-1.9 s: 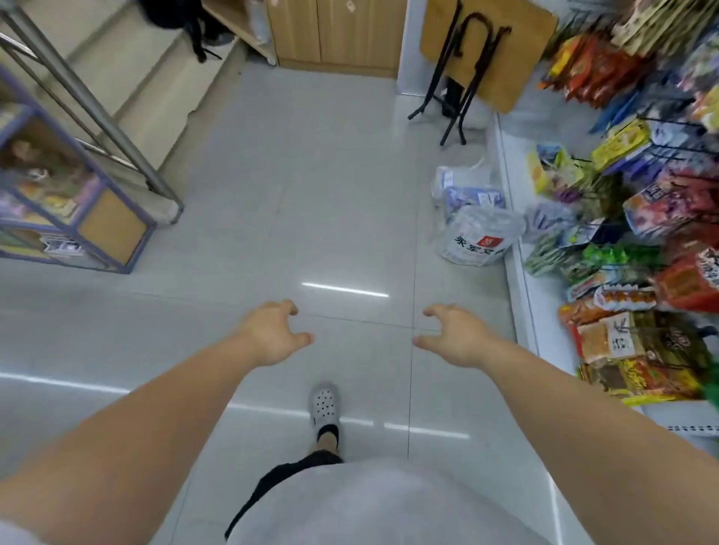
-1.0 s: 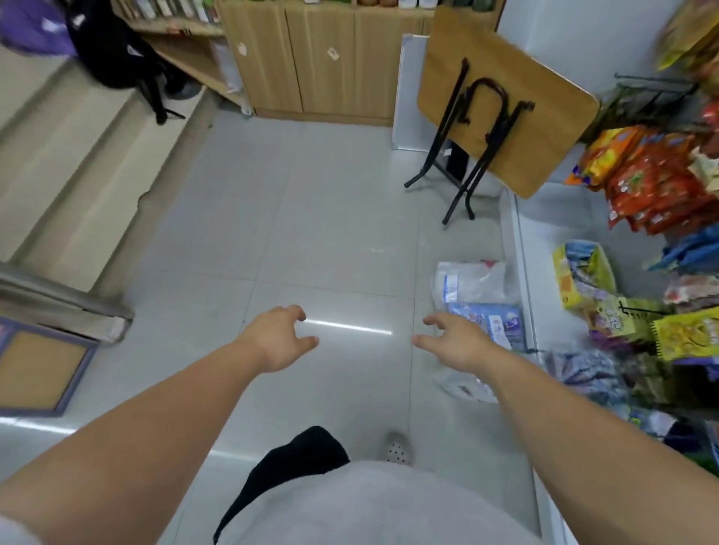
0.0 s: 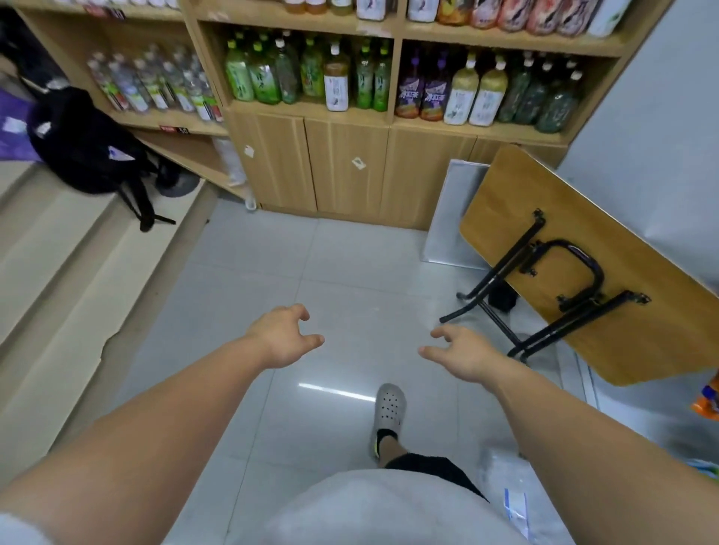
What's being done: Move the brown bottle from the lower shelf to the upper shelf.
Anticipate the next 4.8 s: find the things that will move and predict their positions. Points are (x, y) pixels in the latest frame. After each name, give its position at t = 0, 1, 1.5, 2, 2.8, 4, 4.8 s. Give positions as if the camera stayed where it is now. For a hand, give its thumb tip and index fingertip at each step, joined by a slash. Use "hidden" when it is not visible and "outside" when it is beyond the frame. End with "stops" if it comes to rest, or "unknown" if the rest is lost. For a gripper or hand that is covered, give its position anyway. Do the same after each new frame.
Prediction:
brown tea bottle with white label: (336, 79) (336, 79) (336, 79) (336, 79) (335, 77) outside outside
left hand: (322, 335)/(305, 315) (315, 105)/(307, 105) (324, 69)/(316, 66) (327, 81)/(321, 74) (337, 87)/(332, 74) outside outside
right hand: (418, 347)/(431, 333) (368, 107)/(381, 115) (361, 69)/(368, 75) (340, 75)/(344, 71) (332, 79)/(339, 70) outside outside

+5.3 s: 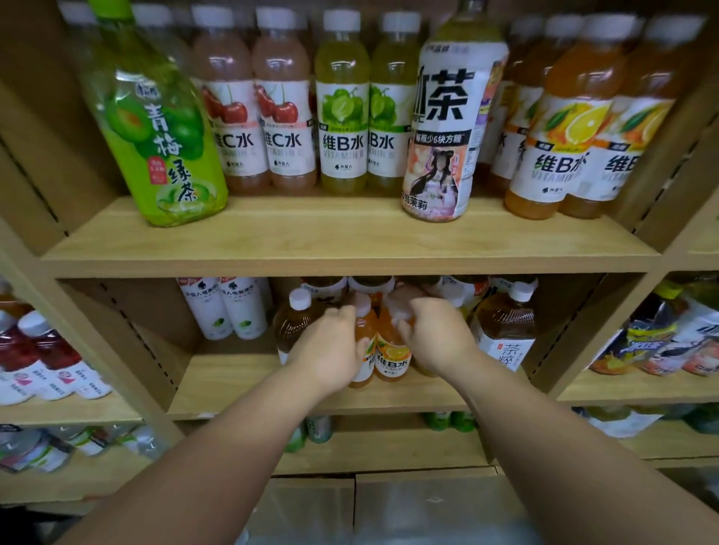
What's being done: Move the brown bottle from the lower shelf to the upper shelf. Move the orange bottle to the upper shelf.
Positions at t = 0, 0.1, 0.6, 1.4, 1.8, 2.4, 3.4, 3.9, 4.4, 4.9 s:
orange vitamin drink bottle: (361, 339) (360, 339) (364, 352) (524, 300) (603, 140) (581, 150) (587, 147) (595, 146) stops
orange vitamin drink bottle: (392, 340) (394, 342) (401, 351) (602, 296) outside (657, 144) (646, 146) (662, 147) stops
peach iced tea bottle with black cap: (452, 115) (452, 115) (452, 115) (452, 115) (452, 115) (452, 115) (452, 115) (452, 115) (453, 116) (455, 130)
left hand: (367, 332)/(352, 319) (367, 324)/(352, 309) (381, 331)/(368, 320) (586, 241)/(557, 204) outside (646, 94)/(622, 11) (589, 207)/(572, 87) (587, 181)/(545, 100) (427, 133)/(410, 91) (438, 133)/(421, 100)
right hand: (395, 317)/(410, 326) (396, 324)/(413, 325) (408, 342)/(401, 310) (650, 247)/(661, 196) outside (715, 61)/outside (626, 204)/(704, 94) (656, 182)/outside (462, 146)/(494, 93) (457, 176)/(493, 98)

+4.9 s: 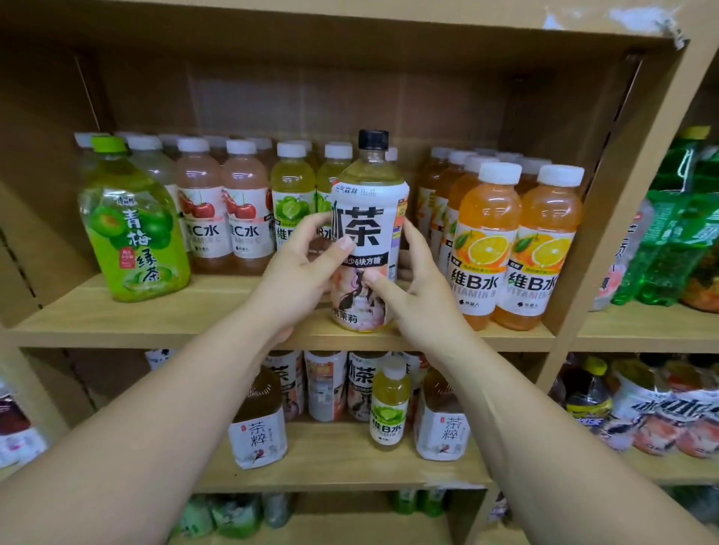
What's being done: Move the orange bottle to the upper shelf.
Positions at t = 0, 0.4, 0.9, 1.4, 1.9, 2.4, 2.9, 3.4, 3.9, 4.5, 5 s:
brown tea bottle with white label: (257, 421) (257, 421) (257, 421) (257, 421) (257, 421) (257, 421) (256, 413) (252, 419) (212, 362) (292, 235) (298, 250)
brown tea bottle with white label: (442, 418) (442, 418) (442, 418) (442, 418) (445, 404) (445, 416) (421, 445) (418, 464) (393, 350) (386, 238) (388, 259)
peach iced tea bottle with black cap: (366, 234) (357, 290) (333, 433) (323, 412) (330, 403) (325, 410) stops
left hand: (348, 237)/(340, 211) (355, 310)/(335, 235) (347, 460)/(324, 394) (335, 427)/(314, 398) (339, 419)/(315, 391) (386, 446)/(363, 396) (277, 425)/(227, 387) (267, 428)/(238, 386) (240, 398)/(199, 302) (309, 240)/(274, 179) (154, 232)/(117, 199)
right hand: (365, 270)/(395, 211) (373, 341)/(383, 265) (354, 459)/(352, 394) (421, 429)/(426, 404) (428, 416)/(471, 382) (424, 421)/(460, 384) (395, 450)/(440, 395) (382, 471)/(433, 408) (333, 357)/(408, 277) (330, 218)/(401, 158) (232, 233)/(268, 171)

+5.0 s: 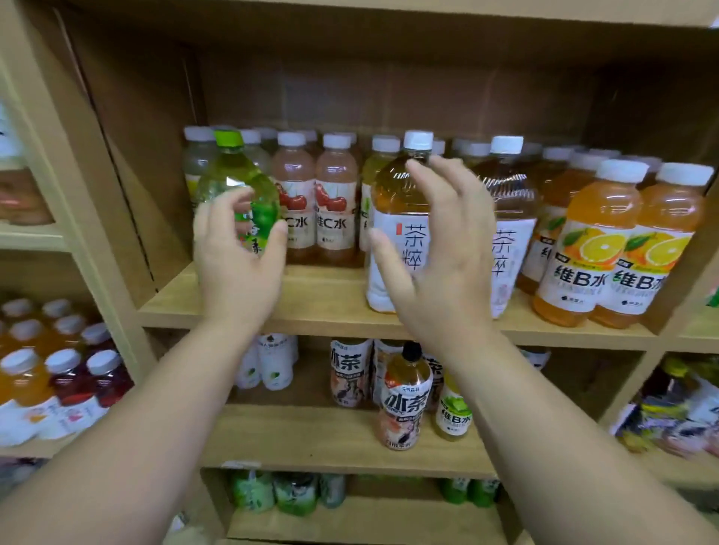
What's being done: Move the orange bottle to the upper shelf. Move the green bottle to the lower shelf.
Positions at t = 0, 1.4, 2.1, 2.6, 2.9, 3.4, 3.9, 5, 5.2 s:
green plum tea bottle: (238, 197) (374, 532) (373, 492) (367, 466) (368, 476) (368, 493) stops
left hand: (281, 223)/(250, 191) outside/(354, 499) (369, 525)/(359, 489) (363, 490)/(345, 483) (368, 503)/(349, 490) (413, 515)/(378, 481) (591, 455)/(542, 397) outside outside
right hand: (380, 226)/(419, 167) outside/(387, 478) (382, 522)/(386, 484) (374, 496)/(387, 468) (379, 502)/(390, 488) (439, 500)/(445, 476) (649, 453)/(638, 426) outside outside

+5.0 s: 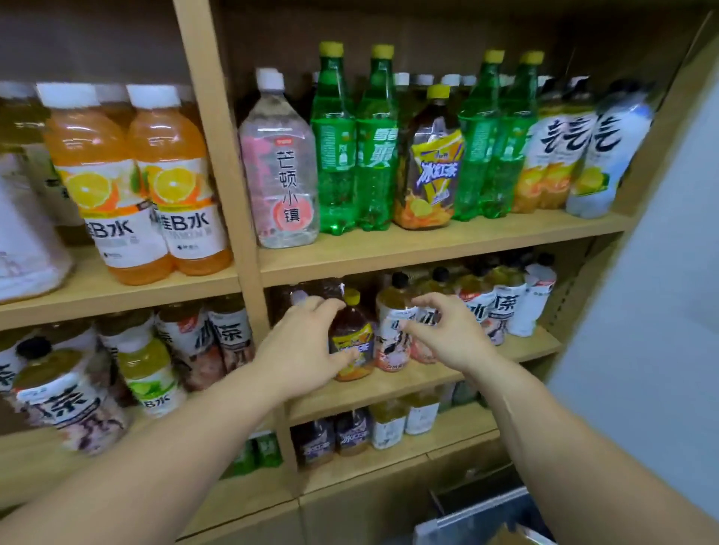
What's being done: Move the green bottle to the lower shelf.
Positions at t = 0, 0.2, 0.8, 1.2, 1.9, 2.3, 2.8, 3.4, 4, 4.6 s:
white electrolyte water bottle with black cap: (531, 296) (531, 296) (534, 298) (534, 298) (543, 325) (426, 332) (43, 366) outside outside outside
left hand: (358, 351)/(345, 300) (418, 345)/(400, 301) (495, 299)/(491, 261) (478, 301)/(488, 269) (547, 342)/(527, 289) (440, 346)/(414, 293) (82, 372)/(39, 319) outside outside outside
right hand: (400, 319)/(411, 302) (460, 317)/(468, 303) (541, 275)/(550, 264) (532, 282)/(538, 269) (542, 293)/(547, 283) (421, 295)/(421, 275) (89, 342)/(45, 300) outside outside outside

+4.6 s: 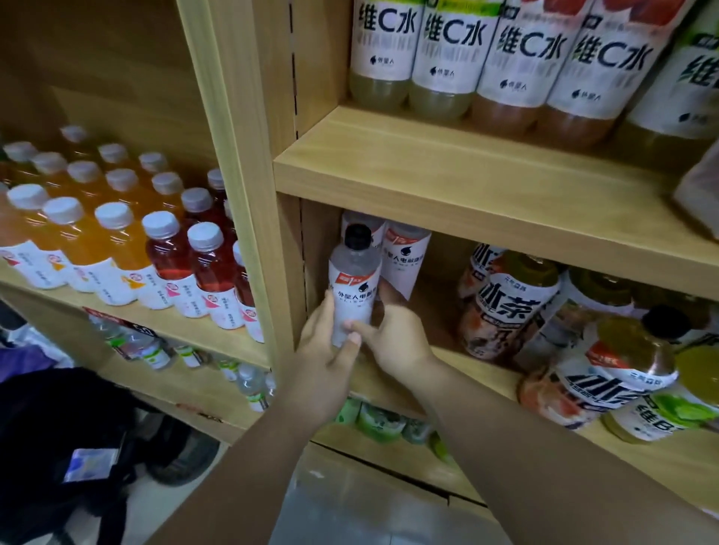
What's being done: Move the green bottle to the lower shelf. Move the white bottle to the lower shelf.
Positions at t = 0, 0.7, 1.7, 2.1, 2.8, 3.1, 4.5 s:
white electrolyte water bottle with black cap: (353, 287) (353, 277) hidden hidden hidden (389, 286) (389, 286)
left hand: (356, 330)/(330, 284) (345, 301)/(341, 287) unknown
right hand: (349, 322)/(363, 284) (362, 309)/(376, 307) unknown

